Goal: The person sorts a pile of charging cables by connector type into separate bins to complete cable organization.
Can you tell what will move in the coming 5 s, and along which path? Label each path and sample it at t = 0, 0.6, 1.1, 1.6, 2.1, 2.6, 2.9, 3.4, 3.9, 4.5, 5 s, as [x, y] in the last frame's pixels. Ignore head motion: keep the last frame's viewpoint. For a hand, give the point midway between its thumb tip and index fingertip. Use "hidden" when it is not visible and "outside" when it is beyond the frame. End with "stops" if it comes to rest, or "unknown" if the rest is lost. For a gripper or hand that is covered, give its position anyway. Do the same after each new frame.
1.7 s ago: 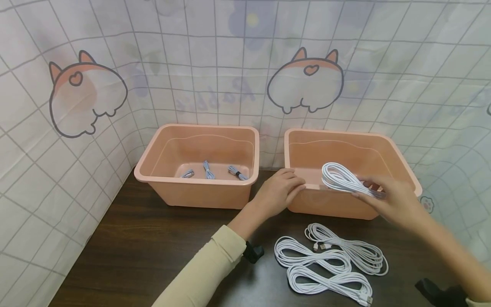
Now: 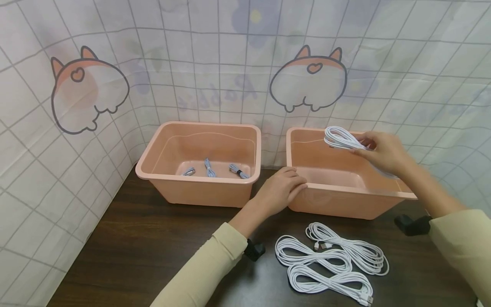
coiled white charging cable: [356, 145] [344, 164] [310, 175] stops
white cable coil with loose plugs: [346, 246] [346, 246] [346, 246] [346, 246] [346, 246] [346, 246] [346, 246] [346, 246] [345, 243] [348, 239] [352, 233]
right hand: [347, 147] [349, 137] [356, 147] [357, 163] [350, 187] [340, 212] [336, 221] [332, 232] [329, 234] [334, 232] [340, 227]

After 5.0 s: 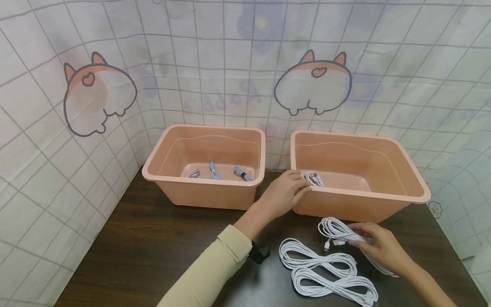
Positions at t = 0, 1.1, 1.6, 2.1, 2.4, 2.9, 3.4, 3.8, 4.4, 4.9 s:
white cable coil with loose plugs: [356, 239] [363, 227] [371, 216] [372, 201] [373, 190] [372, 178] [373, 168] [373, 161] [373, 155] [368, 164]
right hand: [344, 232] [352, 222] [356, 212] [360, 198] [360, 188] [361, 176] [360, 166] [360, 160] [360, 151] [359, 149]

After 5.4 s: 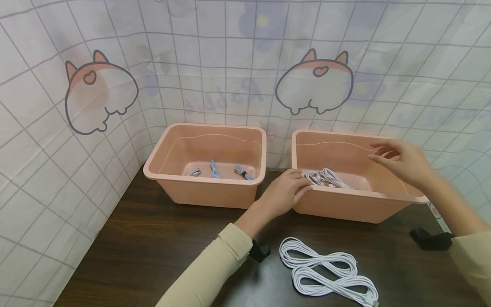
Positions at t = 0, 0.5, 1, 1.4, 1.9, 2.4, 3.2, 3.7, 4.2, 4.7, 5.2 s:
figure-eight white cable: [335, 286] [335, 286] [335, 286] [335, 286] [335, 286] [335, 286] [335, 286] [333, 285] [335, 283] [338, 279] [344, 271]
right hand: [363, 151] [365, 163] [359, 181] [346, 201] [331, 233] [321, 257] [315, 278] [316, 279] [317, 277] [320, 270] [326, 262]

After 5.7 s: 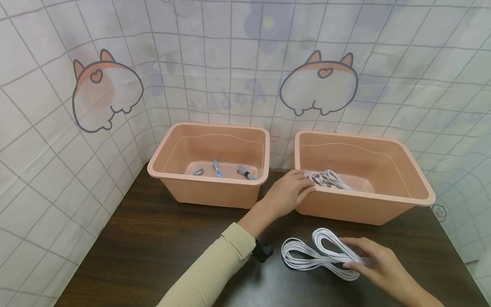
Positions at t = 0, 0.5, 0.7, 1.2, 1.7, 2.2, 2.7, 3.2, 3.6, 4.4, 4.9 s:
figure-eight white cable: [355, 258] [361, 247] [367, 241] [374, 225] [375, 204] [371, 192] [369, 179] [370, 170] [370, 163] [370, 155] hidden
right hand: [337, 250] [344, 239] [350, 234] [358, 219] [359, 199] [355, 186] [354, 175] [353, 165] [352, 159] [353, 148] [354, 155]

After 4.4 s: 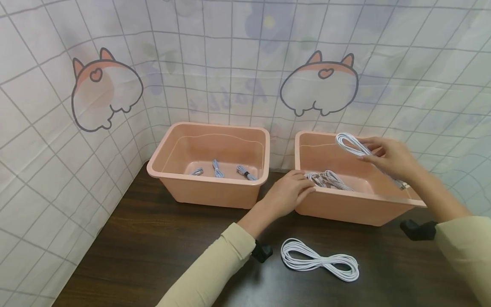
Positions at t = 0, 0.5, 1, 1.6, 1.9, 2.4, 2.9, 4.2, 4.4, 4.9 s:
figure-eight white cable: [321, 260] [321, 260] [321, 260] [321, 260] [321, 260] [321, 260] [322, 260] [335, 263] [340, 261] [353, 252]
right hand: [353, 149] [354, 156] [356, 170] [343, 199] [331, 217] [311, 245] [308, 254] [322, 255] [326, 254] [338, 245]

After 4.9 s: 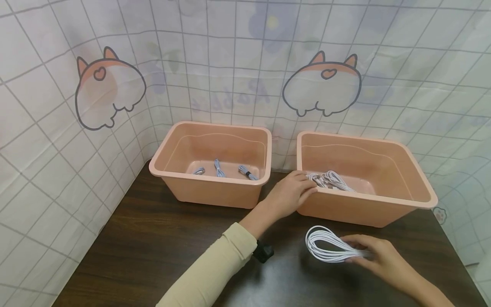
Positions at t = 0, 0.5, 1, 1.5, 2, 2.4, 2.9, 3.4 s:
figure-eight white cable: [354, 253] [368, 244] [377, 225] [376, 197] [375, 178] [376, 167] [376, 157] [376, 150]
right hand: [340, 247] [351, 238] [358, 221] [358, 194] [359, 177] [360, 166] [361, 156] [363, 145]

